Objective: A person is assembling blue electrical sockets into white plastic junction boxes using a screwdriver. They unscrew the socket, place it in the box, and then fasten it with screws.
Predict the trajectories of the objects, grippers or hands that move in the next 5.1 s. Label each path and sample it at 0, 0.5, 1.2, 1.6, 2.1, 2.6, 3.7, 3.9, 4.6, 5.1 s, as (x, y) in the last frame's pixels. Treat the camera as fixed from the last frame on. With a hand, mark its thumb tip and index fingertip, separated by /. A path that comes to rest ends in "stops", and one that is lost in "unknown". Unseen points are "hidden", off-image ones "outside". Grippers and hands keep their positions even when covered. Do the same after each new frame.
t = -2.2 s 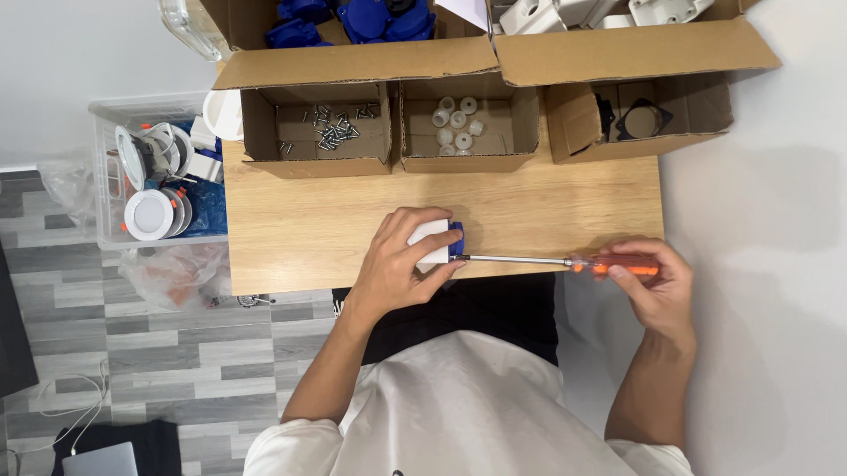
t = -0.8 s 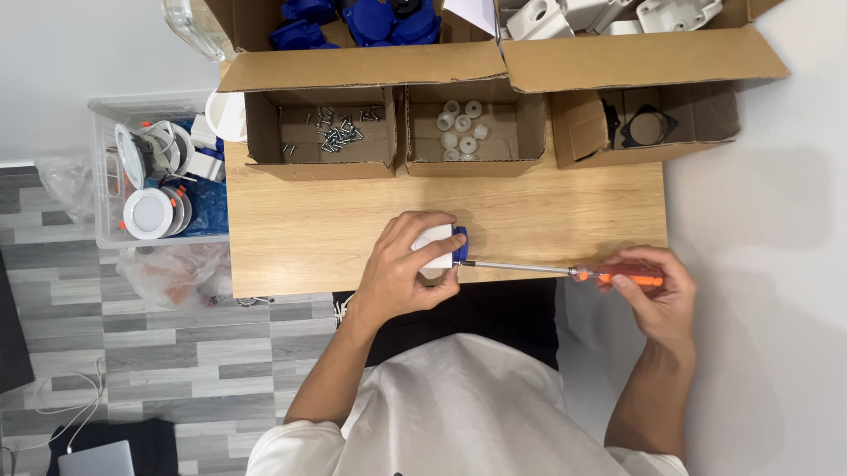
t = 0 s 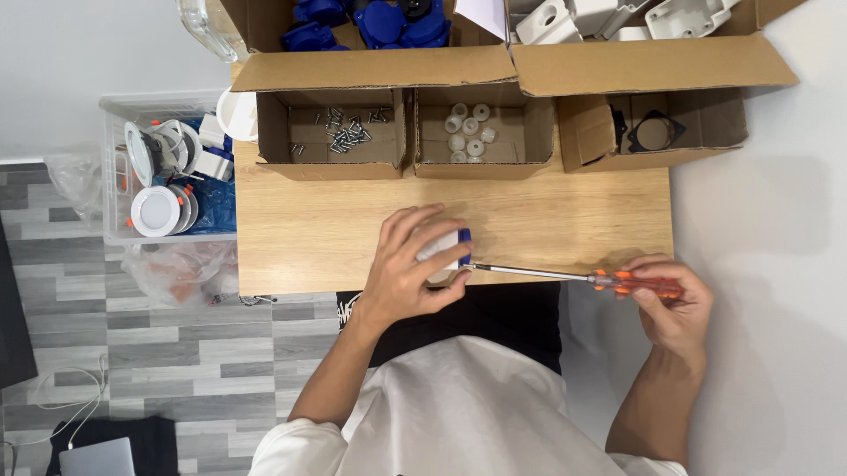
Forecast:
white plastic junction box: (441, 250) (442, 248) (436, 248) (436, 248) (435, 232) stops
orange-handled screwdriver: (580, 278) (580, 270) (577, 259) (581, 260) (579, 259) (573, 261) (557, 258) stops
left hand: (471, 271)/(470, 250) (440, 240)/(446, 240) (365, 154)/(380, 160) (440, 248)/(440, 220) (446, 221)/(450, 204) (471, 262)/(461, 213) (472, 254)/(462, 219) stops
right hand: (640, 291)/(639, 275) (641, 285)/(638, 271) (633, 275)/(633, 264) (636, 281)/(636, 265) (642, 278)/(640, 264) (633, 274)/(629, 264) (607, 262)/(603, 256) (599, 271)/(609, 257) (598, 273)/(611, 265) (600, 269)/(607, 257)

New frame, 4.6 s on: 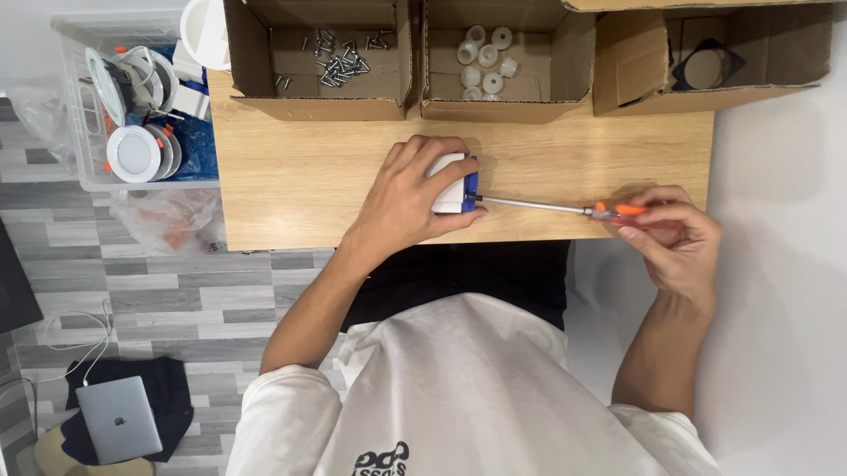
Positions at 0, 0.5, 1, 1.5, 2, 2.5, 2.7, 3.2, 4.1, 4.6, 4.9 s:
right hand: (623, 231)/(639, 223) (628, 226)/(637, 213) (630, 222)/(634, 210) (641, 214)/(625, 212) (645, 220)/(635, 196) (627, 228)/(654, 201) (641, 209)/(630, 211) (614, 238)/(632, 194) (625, 231)/(643, 216) (632, 228)/(642, 213) (643, 230)/(654, 216)

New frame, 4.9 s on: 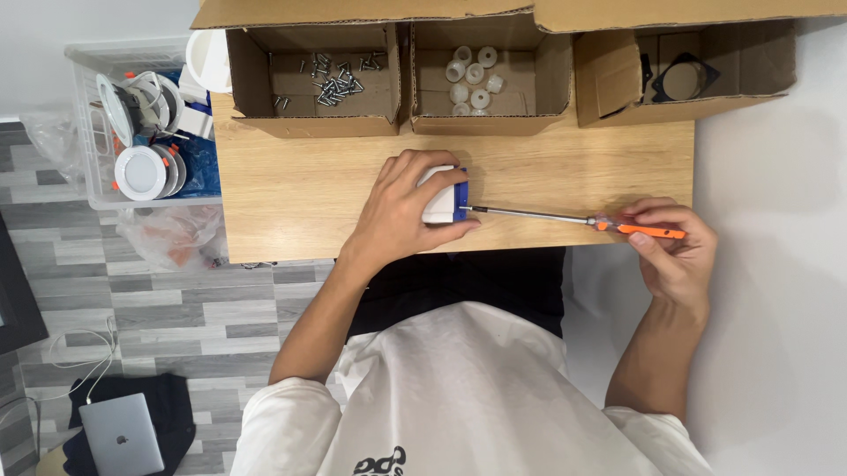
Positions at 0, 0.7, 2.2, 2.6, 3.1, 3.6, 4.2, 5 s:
white plastic junction box: (438, 194) (431, 195) (435, 194) (436, 193) (405, 177) stops
blue socket with black back: (461, 196) (461, 195) (465, 194) (468, 193) (473, 204) (482, 256) (466, 250) (462, 246)
orange-handled screwdriver: (580, 221) (586, 202) (550, 173) stops
black square gasket: hidden hidden hidden hidden (477, 205) (483, 257) (468, 250) (468, 245)
left hand: (479, 222)/(465, 178) (403, 176)/(405, 174) (461, 222)/(443, 194) (449, 215)/(449, 196) (416, 206)/(419, 201) (442, 248)/(468, 225) (438, 240)/(462, 211) (435, 242)/(455, 205)
right hand: (633, 236)/(643, 222) (638, 223)/(647, 213) (584, 191)/(593, 184) (458, 235)/(466, 164) (460, 234)/(481, 175) (472, 291)/(486, 225) (470, 281)/(488, 239) (477, 262)/(475, 259)

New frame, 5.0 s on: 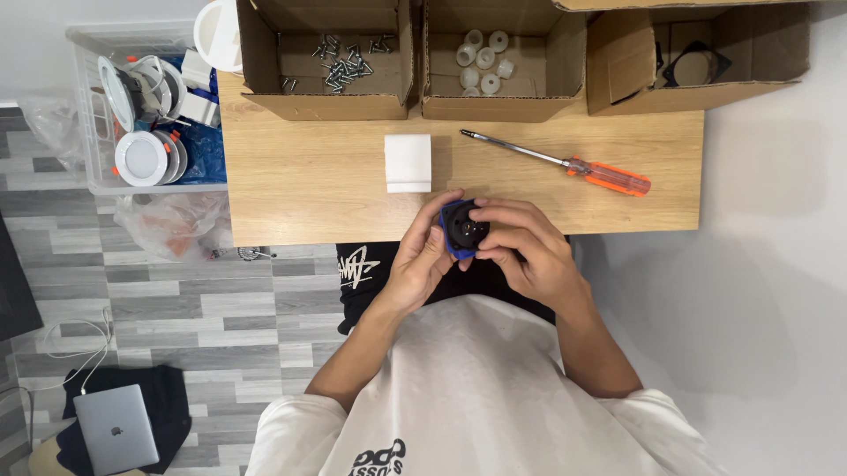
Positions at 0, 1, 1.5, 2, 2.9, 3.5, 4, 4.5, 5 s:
blue socket with black back: (462, 229) (468, 244) (467, 244) (461, 241) (461, 241) (432, 240) (445, 162) (448, 149) (453, 149)
orange-handled screwdriver: (556, 161) (556, 161) (556, 161) (556, 161) (558, 154) (560, 172) (523, 217) (501, 234) (504, 228)
black square gasket: (468, 227) (557, 196) (594, 172) (639, 118) (700, 60) stops
left hand: (435, 226)/(456, 190) (441, 233)/(470, 211) (438, 237)/(466, 216) (434, 233)/(458, 211) (453, 269)/(451, 198) (456, 268)/(421, 216) (472, 182)/(455, 128) (486, 154)/(474, 121) (488, 153)/(480, 123)
right hand: (477, 244)/(475, 241) (604, 202)/(606, 202) (656, 165)/(670, 158) (679, 136)/(700, 126) (573, 168)/(589, 149) (585, 192)/(565, 178) (539, 243)/(529, 206) (510, 256)/(501, 221) (512, 248)/(504, 214)

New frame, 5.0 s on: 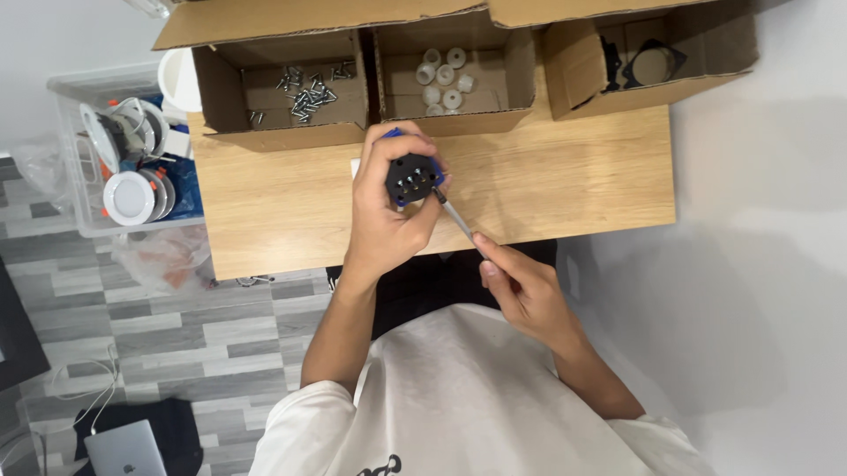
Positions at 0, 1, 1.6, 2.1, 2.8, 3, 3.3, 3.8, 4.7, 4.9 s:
blue socket with black back: (413, 177) (390, 191) (393, 209) (407, 222) (407, 240) (410, 243) (412, 244) (432, 282) (418, 264) (418, 264)
orange-handled screwdriver: (478, 245) (496, 250) (486, 258) (476, 264) (481, 269) (486, 270) (486, 273) (491, 308) (494, 286) (494, 286)
left hand: (449, 177)/(434, 151) (425, 212)/(401, 165) (435, 224)/(386, 187) (426, 245)/(410, 207) (418, 258)/(413, 221) (421, 265)/(416, 227) (423, 262)/(420, 223) (435, 300)/(449, 278) (438, 286)/(436, 259) (436, 282)/(436, 258)
right hand: (487, 264)/(475, 232) (503, 267)/(491, 241) (498, 275)/(480, 250) (495, 277)/(470, 262) (497, 280)/(473, 270) (503, 279)/(479, 272) (503, 281)/(477, 274) (501, 318)/(464, 303) (519, 298)/(487, 288) (519, 297)/(488, 289)

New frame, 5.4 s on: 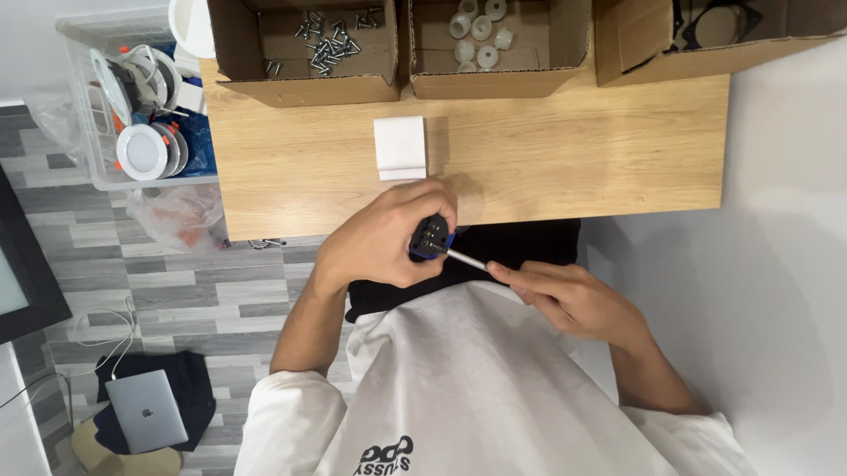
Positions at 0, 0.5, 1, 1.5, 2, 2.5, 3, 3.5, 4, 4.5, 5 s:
blue socket with black back: (430, 238) (427, 234) (433, 233) (425, 235) (428, 238) (426, 237) (416, 226) (427, 233) (450, 232) (464, 232) (466, 231)
orange-handled screwdriver: (502, 274) (513, 257) (508, 258) (511, 257) (506, 253) (499, 265) (522, 241) (553, 180) (542, 159) stops
left hand: (443, 258)/(449, 229) (445, 256)/(446, 226) (448, 254)/(449, 227) (442, 251)/(442, 228) (445, 255)/(445, 233) (443, 255)/(441, 230) (442, 237)/(436, 216) (448, 253)/(440, 211) (436, 241)/(452, 201) (435, 227)/(479, 197) (437, 226)/(468, 197)
right hand: (523, 285)/(489, 267) (538, 269)/(503, 253) (533, 270)/(497, 254) (529, 274)/(499, 252) (529, 264)/(498, 249) (518, 278)/(486, 256) (541, 260)/(514, 234) (559, 189)/(547, 174) (542, 161)/(527, 155) (512, 203)/(518, 175) (459, 255)/(476, 201)

